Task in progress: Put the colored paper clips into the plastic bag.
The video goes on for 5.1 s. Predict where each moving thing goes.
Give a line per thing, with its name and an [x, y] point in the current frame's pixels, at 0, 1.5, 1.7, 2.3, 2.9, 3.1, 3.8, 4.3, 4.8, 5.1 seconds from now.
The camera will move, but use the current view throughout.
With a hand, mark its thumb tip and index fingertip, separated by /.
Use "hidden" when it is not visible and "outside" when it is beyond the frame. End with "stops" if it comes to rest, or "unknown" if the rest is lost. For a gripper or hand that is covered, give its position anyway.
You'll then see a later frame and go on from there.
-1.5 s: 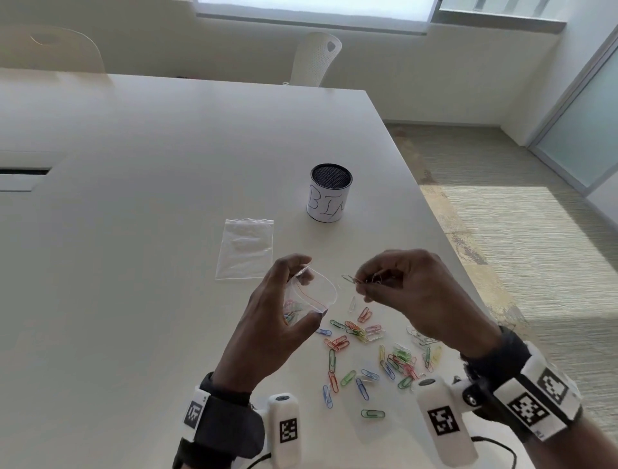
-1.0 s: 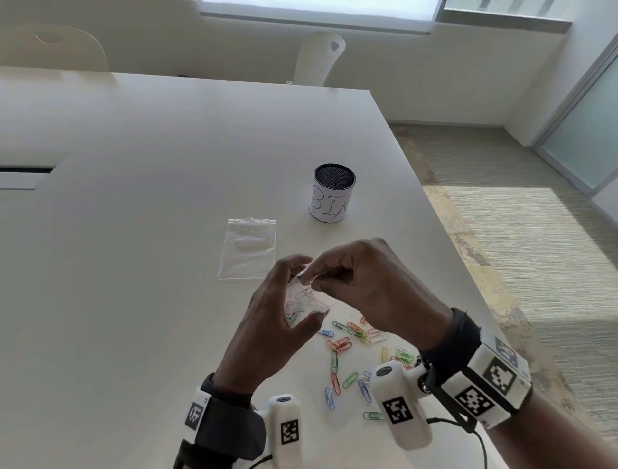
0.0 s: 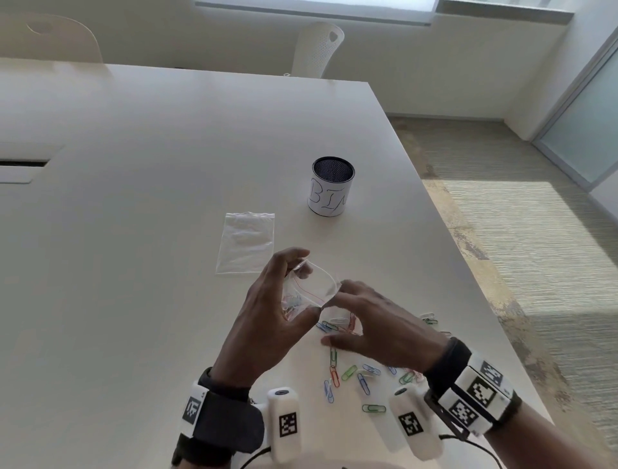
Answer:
colored paper clips: [357, 363] [378, 351] [378, 351] [378, 351] [378, 351] [351, 333] [364, 342] [375, 348] [338, 267] [317, 270]
right hand: [324, 342]/[315, 306] [366, 309]/[360, 307] [353, 281]/[349, 274] [332, 265]/[326, 261] [359, 371]/[360, 312] [353, 341]/[352, 315] [359, 362]/[340, 331] [374, 338]/[372, 348] [329, 281]/[326, 271] [309, 278]/[302, 272]

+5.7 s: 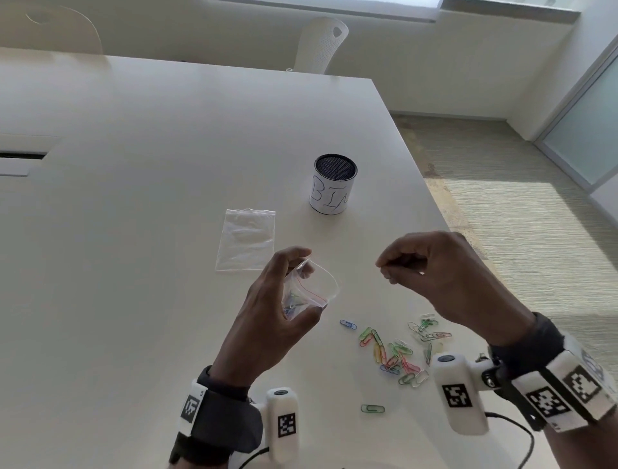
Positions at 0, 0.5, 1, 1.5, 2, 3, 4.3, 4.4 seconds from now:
colored paper clips: [396, 353] [396, 353] [390, 350] [380, 349] [382, 349] [382, 349] [367, 327] [374, 334]
right hand: [385, 279]/[382, 274] [431, 385]/[436, 303] [396, 349]/[399, 317] [383, 335]/[377, 333] [396, 310]/[396, 310] [369, 300]/[371, 269] [366, 323]/[363, 328] [367, 322]/[363, 326]

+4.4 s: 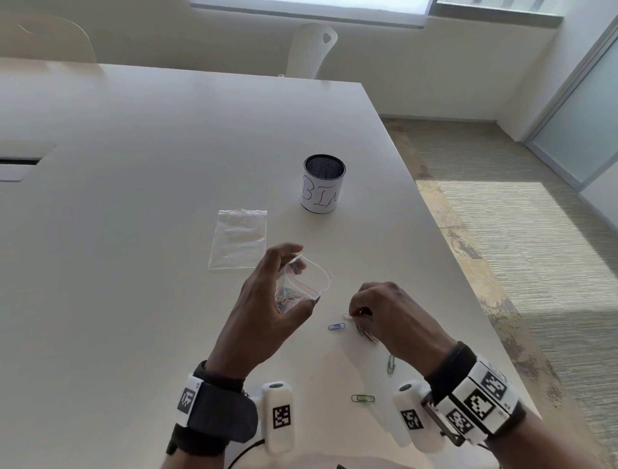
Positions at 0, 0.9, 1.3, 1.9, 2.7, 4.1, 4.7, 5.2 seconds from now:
colored paper clips: [363, 325] [364, 326] [353, 323] [369, 329] [316, 271] [380, 332] [365, 313] [369, 327]
right hand: [357, 314]/[353, 319] [325, 249]/[322, 244] [333, 335]/[331, 329] [370, 328]/[368, 339] [318, 269]/[312, 262] [385, 369]/[381, 317] [356, 319]/[356, 324] [358, 284]/[357, 287]

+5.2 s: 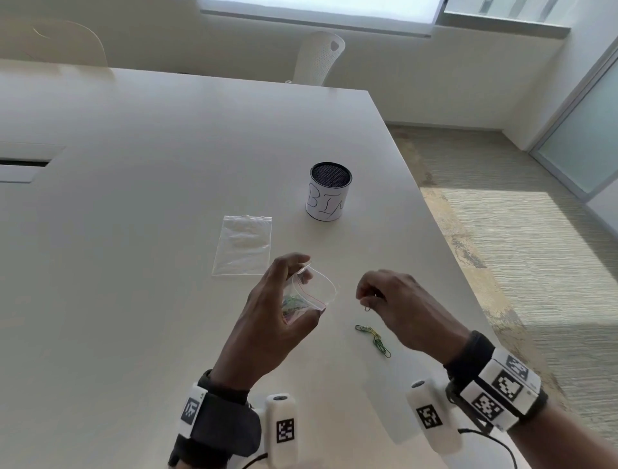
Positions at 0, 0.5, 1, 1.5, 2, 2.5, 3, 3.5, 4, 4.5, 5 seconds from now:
colored paper clips: [374, 339] [374, 339] [360, 327] [375, 347] [375, 347] [375, 347] [337, 323] [332, 326] [348, 335] [374, 350] [368, 327]
right hand: [362, 295]/[361, 298] [315, 274]/[316, 269] [361, 325]/[359, 326] [357, 315]/[356, 316] [361, 330]/[363, 323] [345, 319]/[351, 314] [345, 318]/[349, 321] [335, 318]/[336, 318] [345, 314]/[348, 318] [335, 273]/[337, 272] [379, 327]/[376, 326]

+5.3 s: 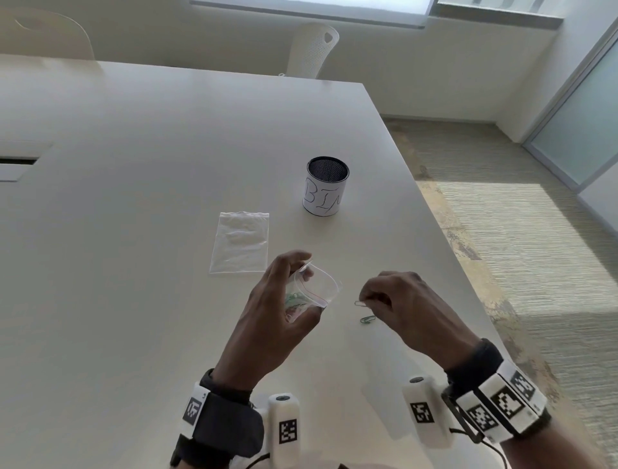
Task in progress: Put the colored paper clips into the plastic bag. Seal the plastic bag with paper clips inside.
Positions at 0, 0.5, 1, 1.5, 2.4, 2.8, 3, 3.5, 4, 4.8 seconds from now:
clear zip plastic bag: [310, 292] [306, 292] [307, 292] [308, 293] [296, 297] [295, 294] [295, 305] [294, 298] [310, 314] [296, 296]
colored paper clips: [362, 305] [366, 320] [363, 321] [364, 310] hidden hidden hidden hidden hidden hidden
left hand: [315, 307]/[307, 260] [314, 305]/[305, 259] [314, 305]/[303, 259] [314, 306]/[304, 259] [313, 304]/[299, 256] [300, 301]/[301, 249] [274, 293]/[310, 256] [270, 275]/[274, 273] [292, 297]/[291, 293] [282, 268]/[281, 261]
right hand: [368, 300]/[363, 305] [331, 266]/[324, 266] [369, 320]/[365, 323] [363, 309]/[357, 308] [296, 312]/[313, 301] [313, 284]/[316, 287] [313, 286]/[316, 289] [323, 286]/[321, 289] [350, 299]/[349, 299] [285, 319]/[286, 306]

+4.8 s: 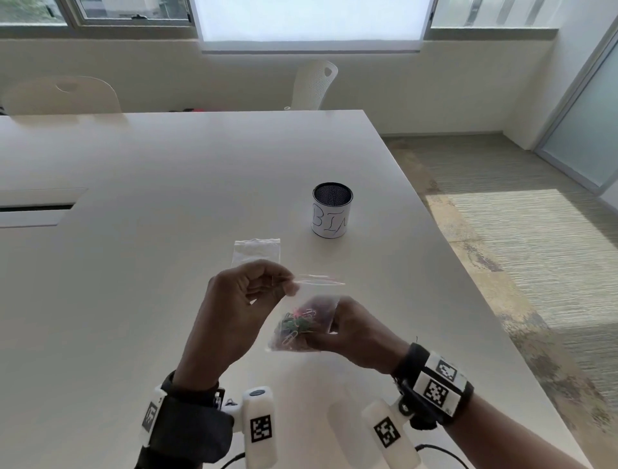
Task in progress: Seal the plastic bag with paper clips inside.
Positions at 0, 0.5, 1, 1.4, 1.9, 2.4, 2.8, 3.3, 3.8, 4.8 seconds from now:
clear zip plastic bag: [307, 316] [312, 324] [311, 326] [312, 326] [310, 328] [309, 327] [309, 329] [309, 328] [309, 329] [316, 316]
left hand: [292, 290]/[290, 283] [297, 298]/[292, 286] [316, 298]/[313, 291] [317, 297]/[315, 290] [318, 299]/[315, 294] [309, 296]/[306, 296] [307, 301]/[306, 301] [298, 303]/[297, 304] [295, 303]/[295, 303] [297, 291]/[309, 287]
right hand: [299, 339]/[299, 326] [333, 296]/[335, 294] [332, 296]/[333, 294] [330, 294]/[331, 297] [327, 296]/[327, 299] [328, 290]/[333, 296] [315, 296]/[320, 299] [310, 298]/[314, 299] [305, 300]/[309, 300] [306, 346]/[296, 302]

